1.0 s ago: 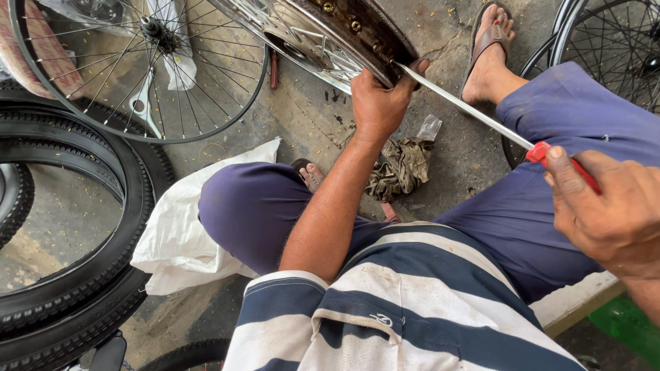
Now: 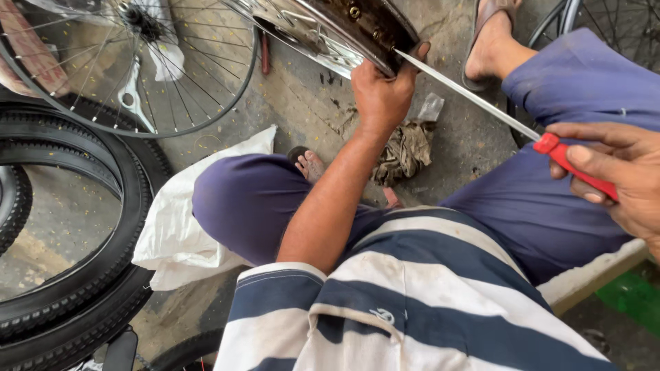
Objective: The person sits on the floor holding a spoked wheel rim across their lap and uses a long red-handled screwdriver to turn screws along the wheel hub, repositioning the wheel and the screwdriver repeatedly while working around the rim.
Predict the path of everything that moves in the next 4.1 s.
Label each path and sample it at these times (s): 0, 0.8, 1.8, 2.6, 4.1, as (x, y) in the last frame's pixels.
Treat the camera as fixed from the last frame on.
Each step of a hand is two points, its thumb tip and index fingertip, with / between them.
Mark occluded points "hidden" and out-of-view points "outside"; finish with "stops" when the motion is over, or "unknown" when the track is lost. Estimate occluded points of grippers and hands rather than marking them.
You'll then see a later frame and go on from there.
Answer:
long red-handled screwdriver: (509, 122) (500, 121) (511, 112) (511, 115) (506, 83)
chrome spoked wheel with rusty rim: (325, 26) (318, 16) (329, 23) (310, 16) (322, 31)
left hand: (424, 49)/(409, 51) (426, 49)/(411, 51) (429, 41)/(407, 52) (426, 46)/(407, 48) (396, 37)/(373, 42)
right hand: (563, 164)/(550, 137) (562, 158)/(556, 129) (568, 151)/(558, 132) (570, 164)/(556, 139) (579, 123)/(556, 102)

